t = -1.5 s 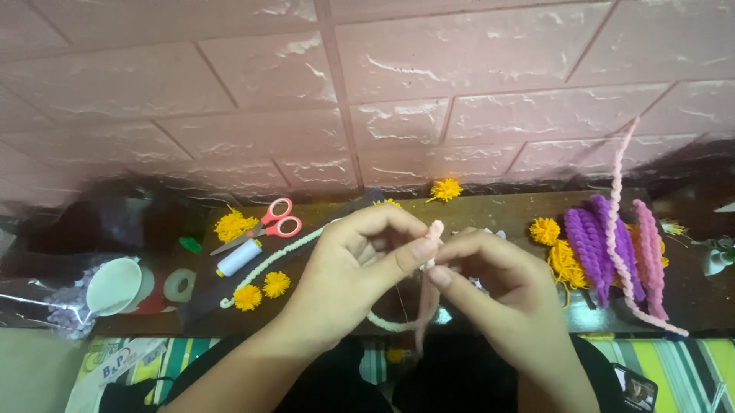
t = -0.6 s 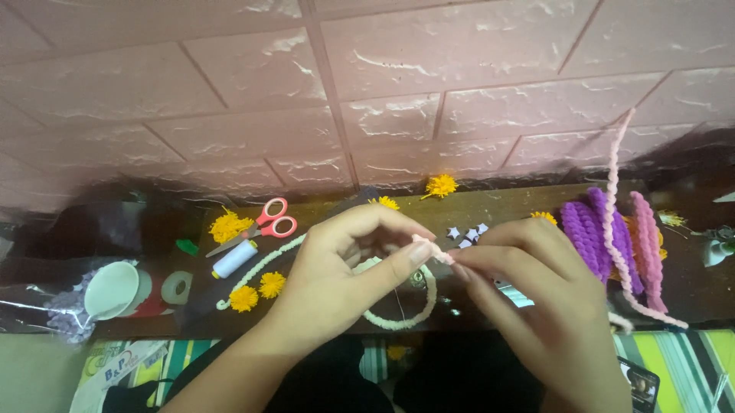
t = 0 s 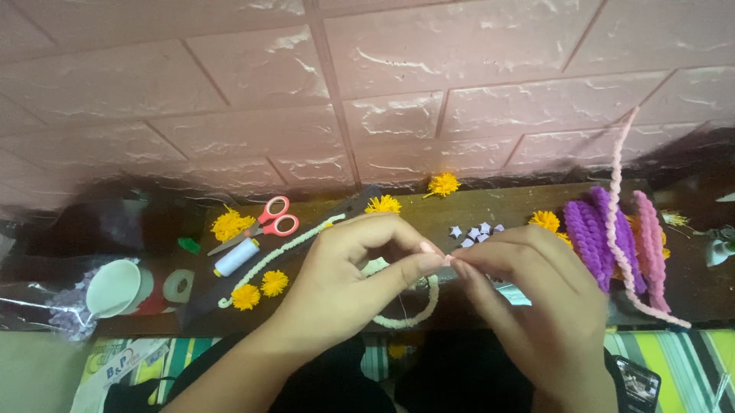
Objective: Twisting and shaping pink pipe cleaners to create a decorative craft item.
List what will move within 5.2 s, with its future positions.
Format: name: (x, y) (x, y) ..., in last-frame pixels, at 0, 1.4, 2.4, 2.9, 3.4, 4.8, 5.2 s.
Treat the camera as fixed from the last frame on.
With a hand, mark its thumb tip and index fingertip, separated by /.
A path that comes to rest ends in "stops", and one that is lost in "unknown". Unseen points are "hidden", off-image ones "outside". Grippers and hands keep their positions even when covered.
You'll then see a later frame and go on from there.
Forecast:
light pink twisted pipe cleaner: (446, 260) (446, 259) (446, 316) (447, 300) (436, 243) (443, 256) (446, 259)
left hand: (437, 258)/(432, 264) (435, 252)/(426, 256) (452, 314)/(443, 314) (449, 303)/(448, 302) (443, 239)/(434, 249) (440, 257)/(432, 267) (447, 264)/(435, 277)
right hand: (462, 261)/(462, 261) (451, 268)/(450, 254) (453, 325)/(476, 326) (453, 302)/(473, 303) (443, 266)/(446, 249) (467, 259)/(461, 262) (473, 258)/(467, 260)

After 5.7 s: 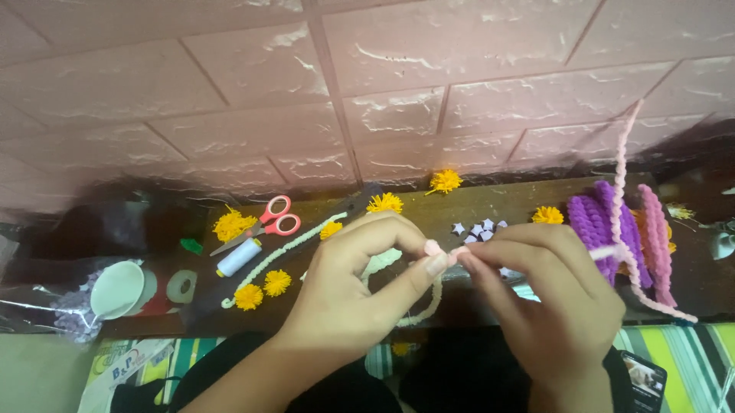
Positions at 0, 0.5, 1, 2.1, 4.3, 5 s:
light pink twisted pipe cleaner: (449, 256) (447, 248) (470, 269) (325, 219) (458, 309) (471, 323)
left hand: (443, 257)/(429, 272) (442, 252)/(429, 267) (471, 272)/(455, 276) (298, 198)/(303, 218) (437, 289)/(437, 300) (458, 308)/(446, 312)
right hand: (465, 252)/(478, 250) (465, 244)/(468, 242) (497, 263)/(502, 267) unknown

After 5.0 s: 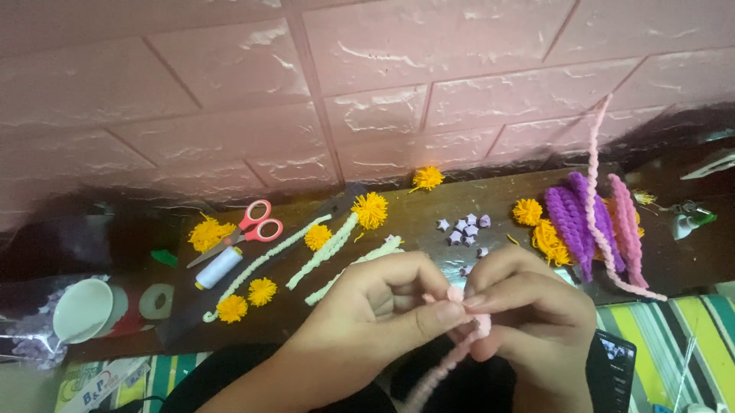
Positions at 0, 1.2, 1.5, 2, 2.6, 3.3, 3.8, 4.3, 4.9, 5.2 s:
light pink twisted pipe cleaner: (474, 322) (464, 294) (470, 306) (473, 316) (471, 299) (476, 295) (472, 286) (463, 288) (463, 284) (467, 277)
left hand: (461, 309)/(449, 313) (460, 294)/(442, 304) (465, 308)/(446, 311) (466, 313)/(447, 320) (463, 309)/(460, 304) (461, 304)/(459, 311) (463, 297)/(456, 314) (451, 302)/(444, 313) (450, 298)/(445, 309) (460, 304)/(446, 303)
right hand: (473, 347)/(469, 305) (465, 304)/(463, 286) (466, 314)/(467, 301) (468, 324)/(475, 316) (484, 301)/(482, 296) (477, 301)/(477, 298) (463, 294)/(468, 289) (455, 301)/(463, 295) (454, 293)/(461, 288) (459, 282)/(468, 286)

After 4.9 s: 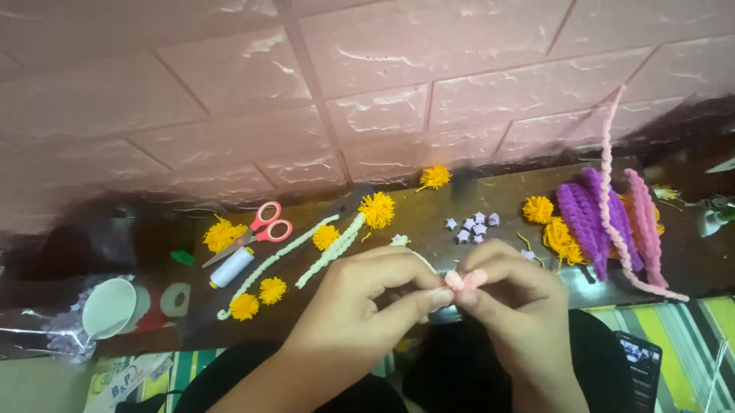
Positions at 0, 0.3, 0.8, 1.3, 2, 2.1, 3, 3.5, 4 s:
light pink twisted pipe cleaner: (464, 282) (468, 275) (462, 264) (459, 275) (499, 310) (499, 306) (486, 289) stops
left hand: (450, 296)/(445, 306) (459, 302)/(446, 301) (439, 287)/(439, 292) (430, 277)/(433, 287) (477, 307)/(473, 304) (480, 306)/(475, 304) (470, 294)/(467, 296) (481, 315)/(479, 282) (479, 309)/(482, 296)
right hand: (456, 291)/(463, 286) (461, 280)/(470, 284) (468, 260)/(467, 260) (457, 276)/(458, 279) (495, 311)/(490, 315) (500, 302)/(494, 313) (484, 301)/(490, 299) (487, 309)/(470, 310) (479, 304)/(478, 298)

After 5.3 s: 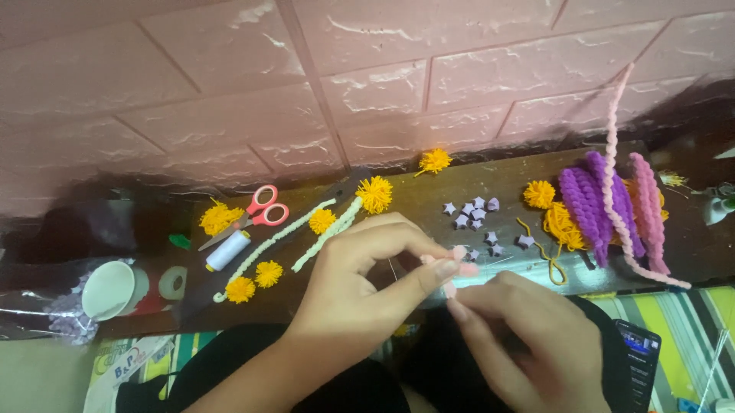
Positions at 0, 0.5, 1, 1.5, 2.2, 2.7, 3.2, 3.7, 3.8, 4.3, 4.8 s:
light pink twisted pipe cleaner: (454, 271) (488, 344) (472, 289) (467, 286) (467, 285) (467, 265) (471, 299) (466, 308) (466, 296) (468, 285) (471, 292)
left hand: (455, 264)/(454, 268) (477, 343)/(470, 344) (459, 300)/(445, 300) (471, 311)/(463, 277) (474, 298)/(461, 281) (468, 270)/(458, 261) (477, 340)/(496, 258) (467, 316)/(466, 305) (461, 304)/(459, 295) (443, 281)/(456, 280) (459, 297)/(462, 284)
right hand: (459, 307)/(453, 302) (504, 335)/(494, 330) (467, 291)/(467, 303) (469, 297)/(458, 302) (459, 299)/(445, 304) (470, 276)/(465, 268) (476, 294)/(464, 302) (477, 305)/(474, 316) (471, 308)/(474, 300) (471, 289)/(471, 275) (474, 297)/(480, 289)

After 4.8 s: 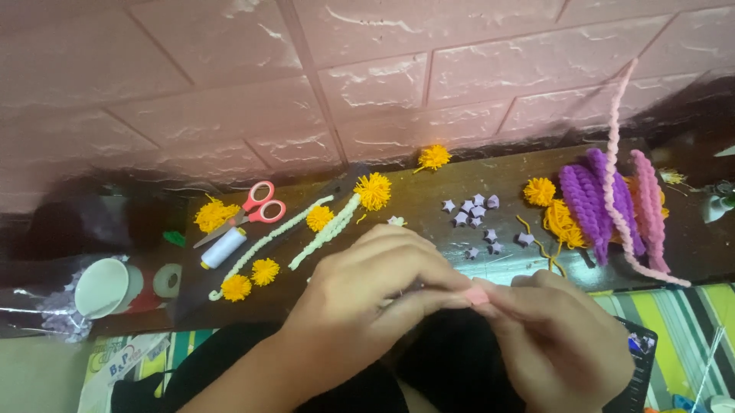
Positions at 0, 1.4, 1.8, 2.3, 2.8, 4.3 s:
light pink twisted pipe cleaner: (474, 296) (449, 291) (451, 274) (462, 292) (467, 321) (438, 268)
left hand: (463, 302)/(466, 289) (468, 304)/(459, 304) (450, 280)/(446, 278) (455, 299)/(452, 304) (464, 328)/(465, 334) (435, 277)/(431, 279)
right hand: (477, 300)/(483, 292) (469, 314)/(462, 286) (474, 293)/(467, 279) (481, 292)/(494, 291) (490, 309)/(492, 310) (452, 273)/(449, 271)

